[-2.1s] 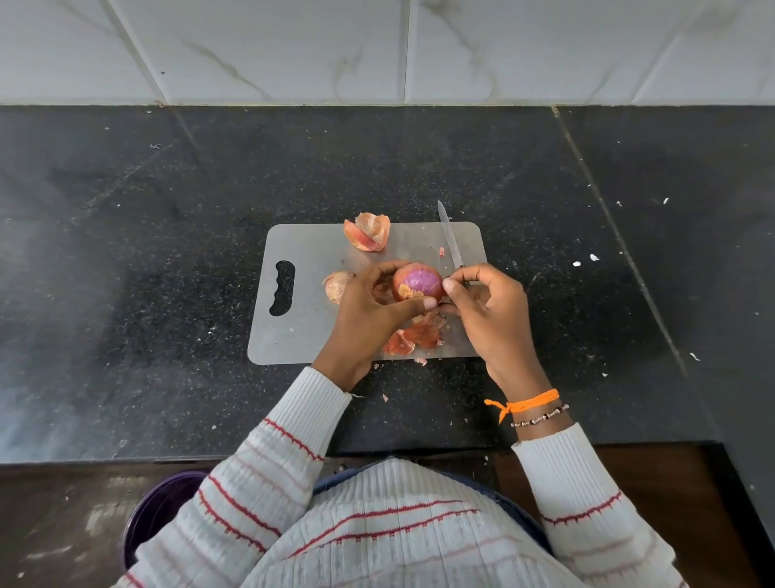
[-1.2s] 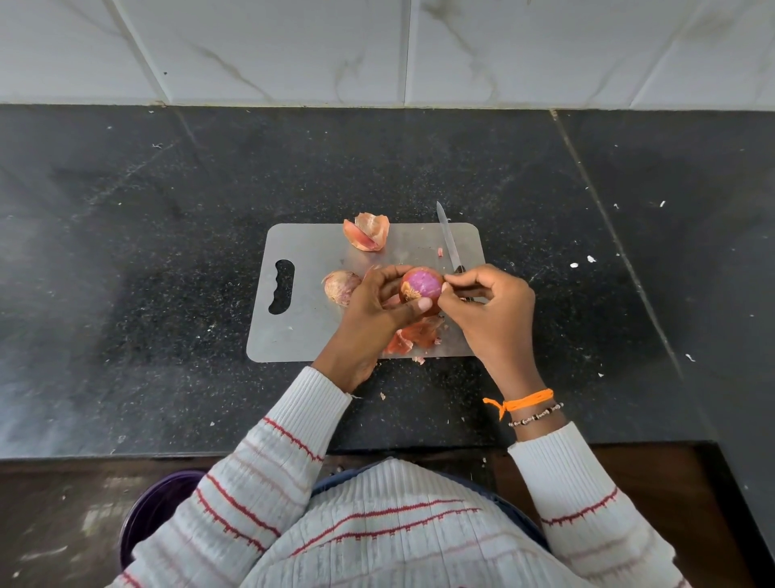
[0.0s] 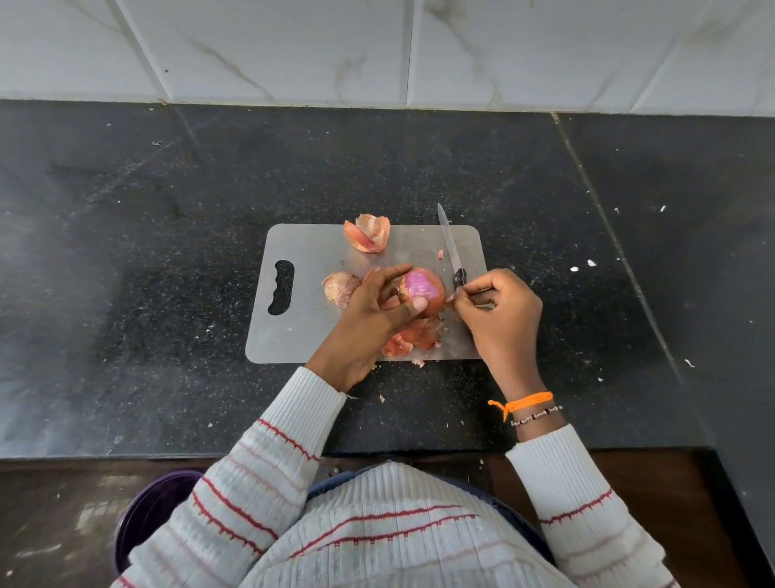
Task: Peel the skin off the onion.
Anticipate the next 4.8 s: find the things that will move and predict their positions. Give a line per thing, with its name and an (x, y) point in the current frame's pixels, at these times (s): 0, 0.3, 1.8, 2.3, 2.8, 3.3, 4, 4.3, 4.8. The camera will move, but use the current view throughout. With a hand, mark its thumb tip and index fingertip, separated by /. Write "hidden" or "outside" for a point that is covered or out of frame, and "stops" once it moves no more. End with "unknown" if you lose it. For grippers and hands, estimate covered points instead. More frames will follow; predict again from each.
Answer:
left hand: (422, 304)/(415, 274) (423, 307)/(417, 273) (438, 304)/(423, 265) (427, 301)/(428, 260) (433, 310)/(428, 260) (439, 313)/(434, 260) (440, 312)/(425, 264) (440, 319)/(419, 267) (440, 321)/(420, 267)
right hand: (458, 293)/(462, 291) (444, 283)/(443, 273) (444, 277)/(451, 290) (459, 293)/(463, 299) (430, 293)/(437, 288) (462, 283)/(453, 286) (452, 284)/(446, 277) (441, 286)/(445, 286) (440, 289)/(445, 293)

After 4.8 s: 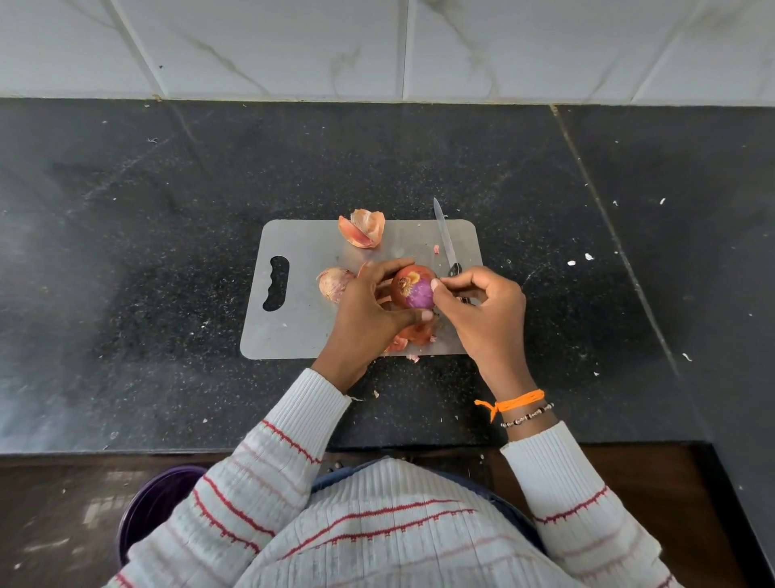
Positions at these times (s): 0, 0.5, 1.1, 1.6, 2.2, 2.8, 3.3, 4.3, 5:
left hand: (434, 316)/(413, 262) (429, 316)/(413, 260) (426, 315)/(410, 260) (434, 319)/(421, 268) (427, 304)/(414, 275) (433, 312)/(415, 276) (422, 306)/(419, 270) (411, 287)/(404, 267) (417, 292)/(407, 271)
right hand: (434, 283)/(439, 288) (429, 277)/(433, 277) (442, 276)/(435, 274) (442, 269)/(444, 288) (432, 268)/(441, 282) (440, 266)/(447, 299) (451, 283)/(441, 278) (429, 274)/(430, 278) (428, 274)/(432, 281)

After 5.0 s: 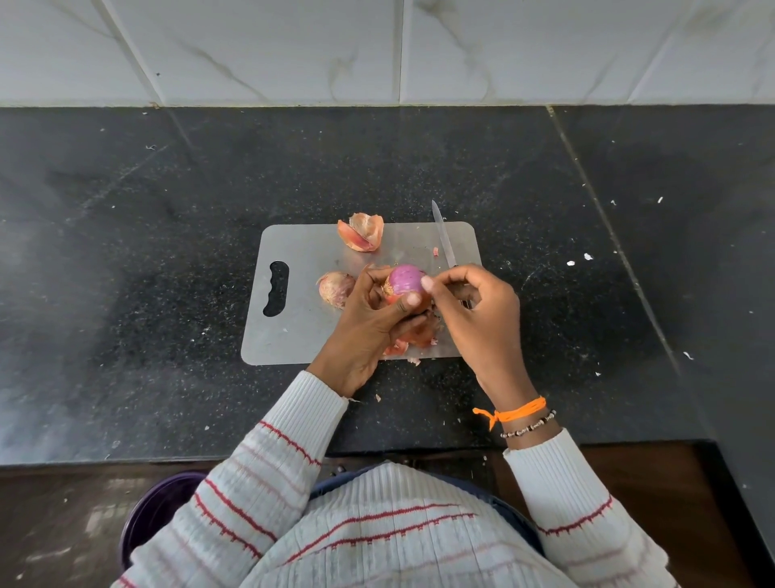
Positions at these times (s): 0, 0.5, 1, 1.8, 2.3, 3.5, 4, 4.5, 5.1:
left hand: (417, 296)/(407, 274) (415, 294)/(414, 272) (417, 296)/(417, 263) (419, 298)/(415, 263) (423, 302)/(418, 266) (420, 308)/(417, 261) (420, 314)/(416, 265) stops
right hand: (428, 277)/(432, 284) (440, 280)/(439, 285) (439, 273)/(436, 273) (447, 271)/(439, 275) (438, 282)/(439, 288) (461, 284)/(452, 274) (426, 285)/(433, 279) (427, 284)/(431, 282) (438, 284)/(435, 283)

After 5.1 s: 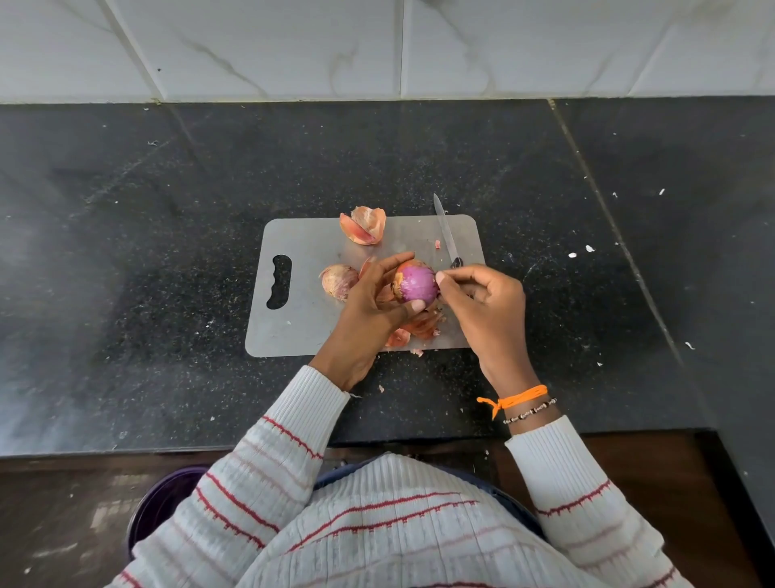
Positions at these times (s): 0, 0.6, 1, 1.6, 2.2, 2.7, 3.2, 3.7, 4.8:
right hand: (441, 276)/(437, 274) (452, 276)/(456, 277) (447, 270)/(437, 261) (434, 276)/(433, 267) (447, 257)/(438, 272) (446, 272)/(438, 274) (425, 276)/(430, 272) (439, 282)/(439, 281) (461, 280)/(450, 271)

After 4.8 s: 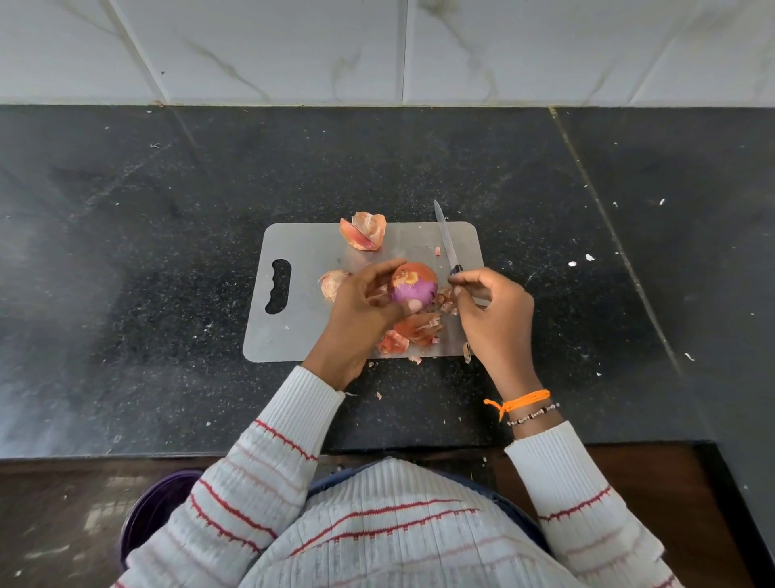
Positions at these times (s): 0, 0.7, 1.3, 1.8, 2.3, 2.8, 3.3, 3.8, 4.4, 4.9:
right hand: (460, 288)/(450, 278) (441, 290)/(441, 290) (459, 279)/(452, 299) (431, 289)/(432, 283) (458, 279)/(442, 275) (434, 283)/(434, 275) (451, 278)/(444, 275) (449, 292)/(453, 291) (433, 286)/(433, 282) (439, 281)/(436, 271)

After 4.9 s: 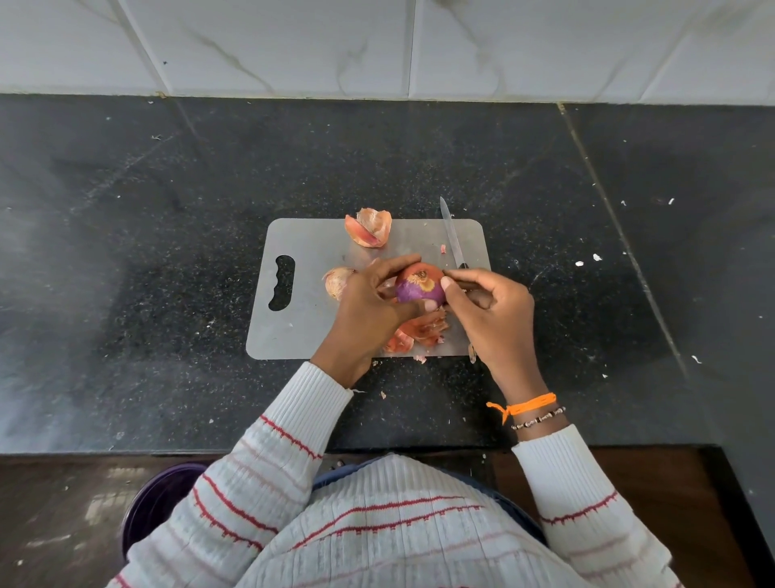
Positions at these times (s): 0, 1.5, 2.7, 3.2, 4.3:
partly peeled red onion: (420, 285) (419, 283) (417, 284) (420, 280) (427, 300)
left hand: (437, 308)/(419, 261) (419, 292)/(418, 269) (431, 304)/(417, 261) (419, 292)/(420, 263) (438, 316)/(433, 273)
right hand: (446, 280)/(443, 270) (454, 277)/(446, 267) (445, 279)/(445, 279) (451, 294)/(456, 296) (456, 288)/(454, 290)

